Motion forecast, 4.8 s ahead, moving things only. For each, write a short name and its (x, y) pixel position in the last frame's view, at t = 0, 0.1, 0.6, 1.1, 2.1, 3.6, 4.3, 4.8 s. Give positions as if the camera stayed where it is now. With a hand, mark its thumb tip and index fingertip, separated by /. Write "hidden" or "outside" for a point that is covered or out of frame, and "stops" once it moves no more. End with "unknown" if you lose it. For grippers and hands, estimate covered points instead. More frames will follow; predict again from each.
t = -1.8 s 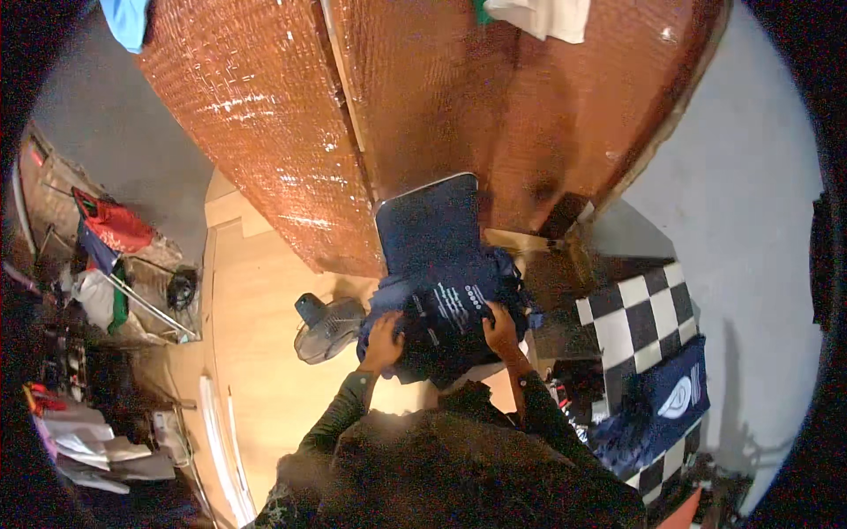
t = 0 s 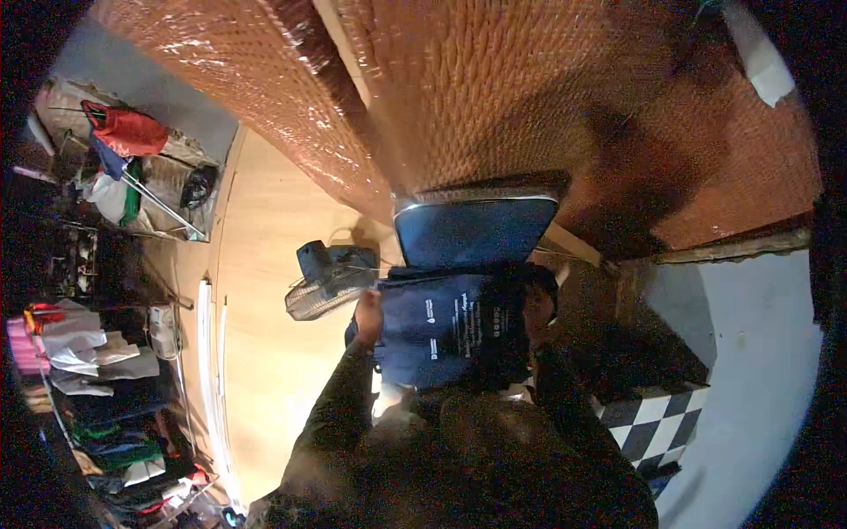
navy printed tote bag: (455, 324) (454, 323) (426, 354) (368, 451) (407, 432) (408, 404) (387, 410) (362, 400)
left hand: (378, 292)/(377, 293) (372, 294)/(372, 295) (328, 323)/(328, 320) (339, 434)/(327, 423) (310, 373)/(298, 357) (255, 336)/(246, 311) (321, 381)/(334, 370) (228, 352)/(233, 335)
right hand: (522, 292)/(529, 281) (523, 294)/(531, 283) (516, 354)/(520, 343) (398, 453)/(398, 449) (560, 455)/(561, 446) (584, 371)/(588, 365) (457, 408)/(458, 394) (514, 358)/(526, 333)

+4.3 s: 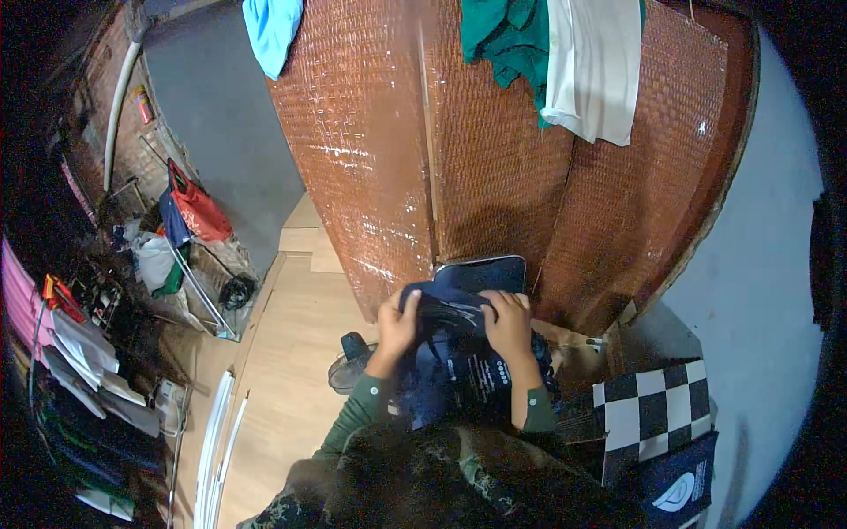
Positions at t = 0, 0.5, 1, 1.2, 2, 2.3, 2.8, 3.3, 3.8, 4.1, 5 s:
navy printed tote bag: (447, 320) (430, 325) (455, 345) (460, 344) (441, 338) (425, 323) (450, 338) (453, 355) (439, 339) (422, 341) (433, 309)
left hand: (416, 292)/(420, 295) (356, 288)/(360, 283) (383, 308)/(366, 295) (434, 328)/(425, 307) (378, 305)/(382, 313) (343, 303)/(349, 308) (342, 310)/(343, 310) (335, 317)/(344, 324) (344, 309)/(346, 310) (409, 320)/(406, 318) (456, 348)/(434, 310)
right hand: (485, 305)/(483, 294) (505, 279)/(509, 276) (498, 284)/(502, 282) (456, 312)/(460, 307) (483, 321)/(486, 309) (512, 314)/(518, 306) (552, 295)/(550, 310) (560, 295)/(556, 310) (536, 299)/(539, 291) (464, 335)/(465, 307) (450, 319)/(451, 330)

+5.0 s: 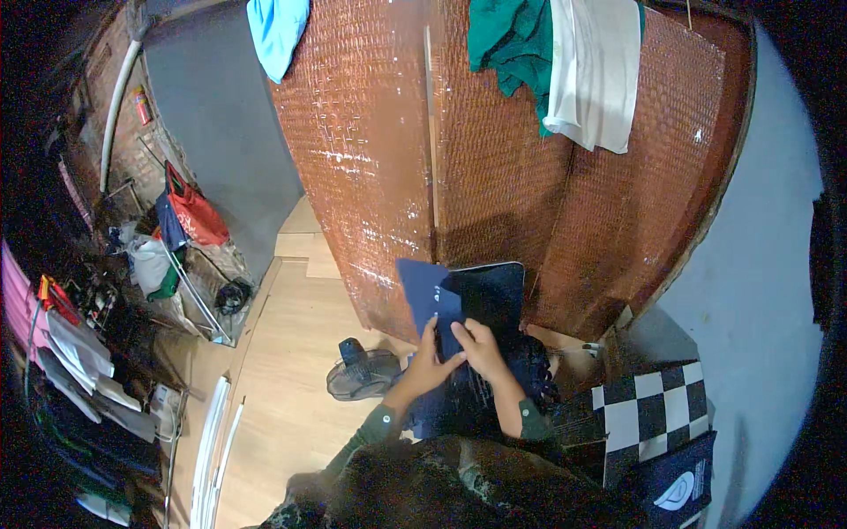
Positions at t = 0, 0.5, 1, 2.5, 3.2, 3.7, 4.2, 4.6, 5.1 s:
navy printed tote bag: (437, 315) (445, 335) (429, 344) (458, 453) outside outside outside hidden hidden
left hand: (459, 353)/(438, 316) (402, 351)/(414, 319) (372, 340)/(373, 324) (386, 416)/(388, 412) outside outside outside outside unknown
right hand: (454, 325)/(454, 336) (482, 314)/(487, 300) (487, 325)/(488, 322) (532, 464)/(532, 462) outside outside unknown

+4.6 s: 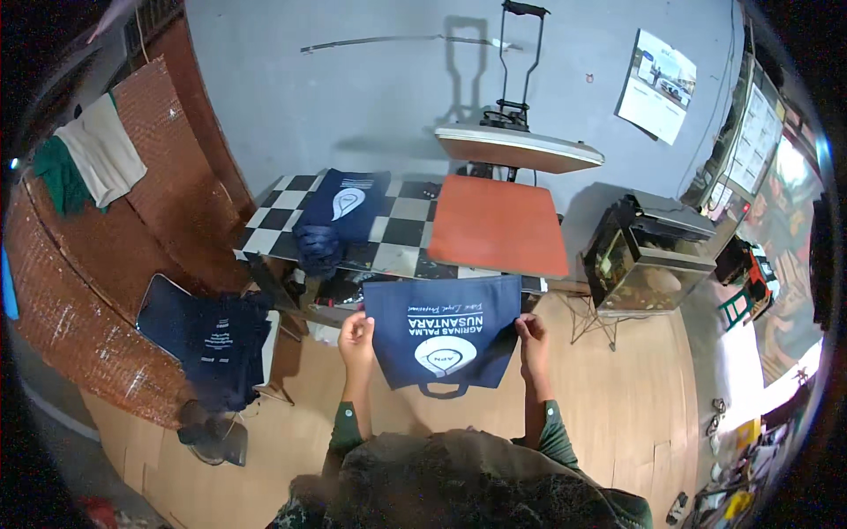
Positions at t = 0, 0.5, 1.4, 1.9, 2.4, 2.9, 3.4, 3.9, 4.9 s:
navy printed tote bag: (445, 341) (495, 322) (494, 278) (495, 269) (495, 269) (496, 261) (498, 257) (499, 252) (499, 237)
left hand: (371, 320)/(366, 315) (429, 299)/(423, 296) (439, 250)/(435, 249) (444, 242)/(439, 239) (447, 227)/(444, 223) (446, 230)/(447, 221) (439, 264)/(437, 257) (448, 240)/(439, 224) (442, 262)/(436, 257)
right hand: (518, 321)/(517, 321) (559, 314)/(559, 316) (553, 278)/(554, 278) (551, 262)/(553, 259) (549, 252)/(550, 242) (550, 255)/(551, 245) (553, 285)/(558, 273) (555, 264)/(559, 261) (553, 283)/(560, 276)

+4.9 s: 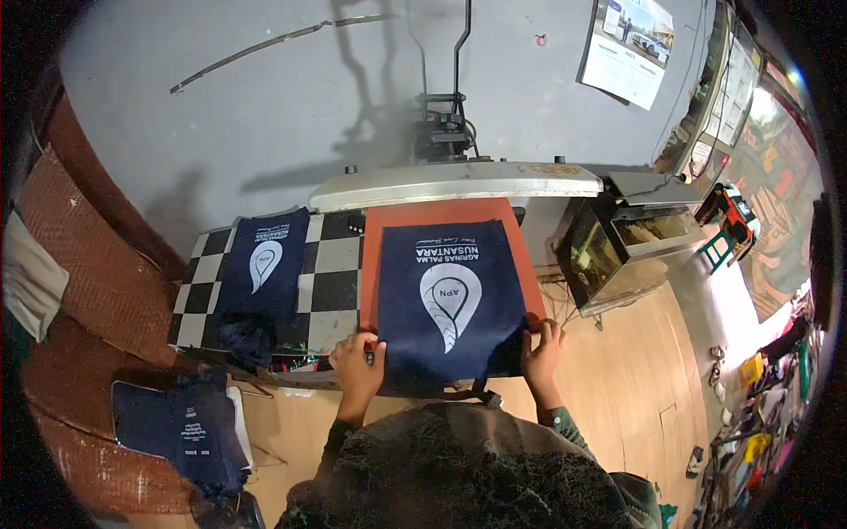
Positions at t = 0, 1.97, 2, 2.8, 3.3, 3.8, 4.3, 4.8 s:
navy printed tote bag: (450, 294) (447, 268) stops
left hand: (383, 345)/(373, 340) (397, 349)/(391, 332) (397, 350)/(390, 333) (393, 349)/(389, 344) (390, 348)/(387, 343) (442, 305)/(433, 279) (419, 292)/(403, 267) (417, 291)/(397, 264)
right hand: (530, 334)/(537, 324) (526, 335)/(529, 318) (526, 335)/(529, 318) (534, 329)/(535, 324) (535, 338)/(534, 329) (467, 321)/(472, 295) (482, 284)/(499, 258) (481, 270)/(500, 248)

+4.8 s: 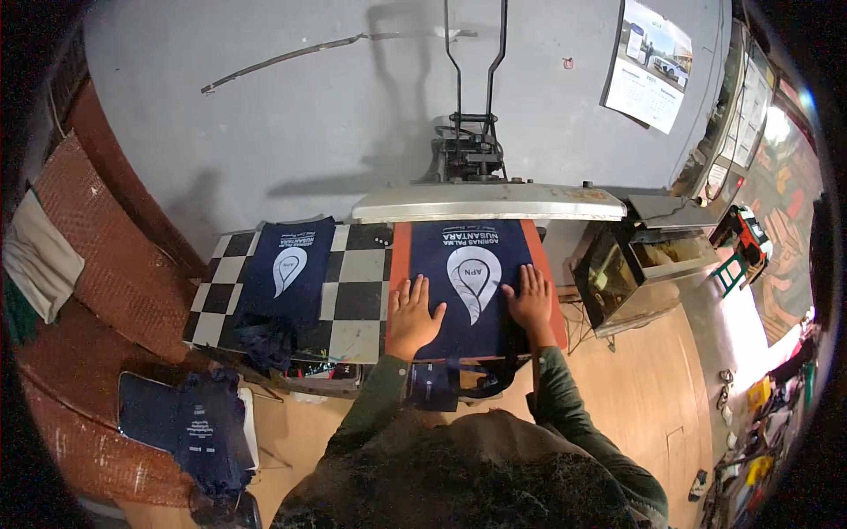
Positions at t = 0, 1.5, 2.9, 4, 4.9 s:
left hand: (441, 305)/(423, 278) (464, 311)/(446, 283) (439, 331)/(428, 306) (439, 362)/(435, 337) (425, 365)/(433, 346)

